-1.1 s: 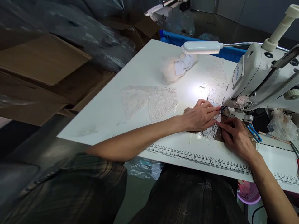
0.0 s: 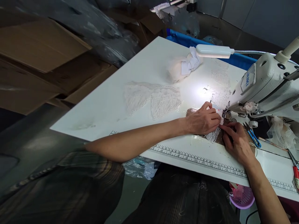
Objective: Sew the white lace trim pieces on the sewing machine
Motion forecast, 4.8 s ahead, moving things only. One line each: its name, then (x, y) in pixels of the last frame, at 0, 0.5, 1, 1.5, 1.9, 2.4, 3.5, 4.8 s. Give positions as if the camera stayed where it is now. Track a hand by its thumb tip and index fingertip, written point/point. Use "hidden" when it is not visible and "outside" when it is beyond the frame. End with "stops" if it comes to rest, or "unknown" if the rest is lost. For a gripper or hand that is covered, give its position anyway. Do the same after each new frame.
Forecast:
white lace trim piece: (217, 117) (218, 113) (218, 111) (218, 109) (219, 111) (219, 112) (219, 111) (219, 107)
left hand: (219, 123)/(217, 125) (217, 124)/(220, 121) (220, 121)/(222, 115) (217, 106)/(220, 102) (217, 128)/(216, 126) (220, 129)/(220, 125) (217, 129)/(213, 130) (212, 136)/(215, 131)
right hand: (225, 132)/(218, 127) (224, 130)/(218, 122) (225, 127)/(221, 118) (243, 136)/(240, 126) (236, 138)/(232, 129) (224, 129)/(223, 130) (231, 128)/(221, 122) (227, 129)/(219, 122)

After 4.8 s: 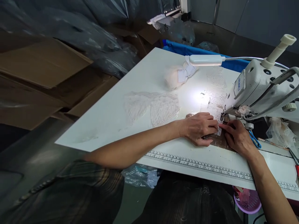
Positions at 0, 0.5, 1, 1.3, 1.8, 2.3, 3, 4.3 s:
white lace trim piece: (217, 110) (213, 107) (213, 104) (214, 103) (215, 101) (214, 98) (216, 89) hidden
left hand: (211, 139)/(214, 134) (212, 137)/(215, 129) (214, 135)/(217, 124) (214, 135)/(219, 122) (216, 135)/(218, 118) (217, 133)/(224, 109) (225, 92)/(223, 87) (145, 98)/(144, 103)
right hand: (226, 131)/(218, 124) (225, 130)/(218, 122) (226, 130)/(219, 122) (225, 130)/(219, 122) (233, 120)/(228, 122) (228, 127)/(226, 120) (228, 125)/(226, 123) (229, 128)/(229, 122)

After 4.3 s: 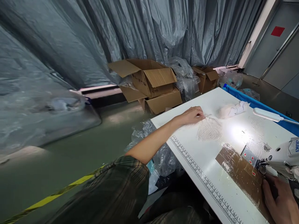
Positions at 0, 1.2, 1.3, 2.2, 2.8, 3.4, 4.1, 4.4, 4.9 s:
white lace trim piece: (206, 123) (246, 184) (246, 190) (246, 186) (256, 180) (246, 167) (246, 168) (245, 169) (244, 169)
left hand: (204, 118)/(201, 120) (253, 165)/(250, 171) (260, 180)/(249, 167) (244, 174)/(253, 173) (245, 188)/(247, 177) (243, 169)/(245, 158) (247, 174)/(245, 158) (245, 171)/(244, 157) (245, 172)/(243, 156)
right hand: (263, 182)/(263, 175) (240, 209)/(236, 207) (241, 218)/(237, 212) (265, 211)/(270, 213) (268, 183)/(272, 190) (259, 177)/(253, 170) (257, 184)/(249, 170) (257, 184)/(250, 169) (255, 191)/(245, 178)

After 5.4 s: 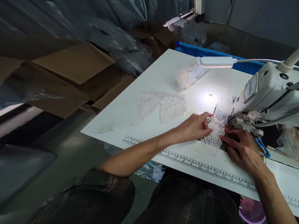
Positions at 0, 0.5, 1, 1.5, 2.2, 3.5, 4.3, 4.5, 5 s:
white lace trim piece: (215, 128) (218, 130) (219, 128) (221, 123) (221, 123) (223, 117) (225, 118) (224, 119) (223, 122)
left hand: (211, 130)/(213, 117) (221, 134)/(220, 130) (218, 135)/(219, 127) (223, 132)/(226, 124) (223, 131)/(228, 125) (226, 127)/(226, 121) (223, 135)/(218, 133) (225, 132)/(222, 131) (227, 125)/(226, 126)
right hand: (229, 143)/(219, 138) (229, 143)/(219, 137) (228, 143)/(219, 137) (229, 139)/(221, 132) (229, 138)/(222, 131) (229, 133)/(225, 124) (239, 134)/(236, 126) (232, 137)/(230, 130) (232, 136)/(226, 129)

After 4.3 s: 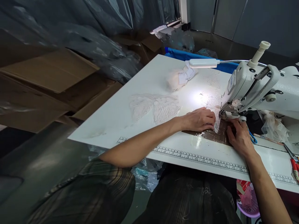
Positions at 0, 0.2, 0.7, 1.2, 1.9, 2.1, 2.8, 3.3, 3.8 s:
white lace trim piece: (215, 113) (214, 114) (213, 116) (215, 114) (215, 115) (214, 114) (213, 110) (212, 105) (212, 102)
left hand: (214, 128)/(210, 128) (216, 125)/(214, 125) (216, 118)/(216, 119) (214, 128)/(212, 130) (215, 130)/(210, 132) (214, 134)/(210, 133) (213, 132)/(212, 128) (213, 131)/(214, 124) (214, 129)/(215, 121)
right hand: (228, 126)/(226, 120) (222, 129)/(220, 123) (222, 128)/(217, 123) (225, 132)/(217, 131) (224, 128)/(215, 123) (224, 129)/(215, 126) (222, 127)/(216, 120) stops

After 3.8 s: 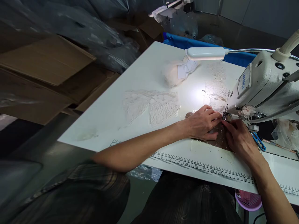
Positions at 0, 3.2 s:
tied fabric bundle with label: (179, 72) (173, 62)
left hand: (218, 132)/(219, 122) (178, 85)/(166, 61)
right hand: (227, 130)/(221, 120) (166, 153)/(162, 156)

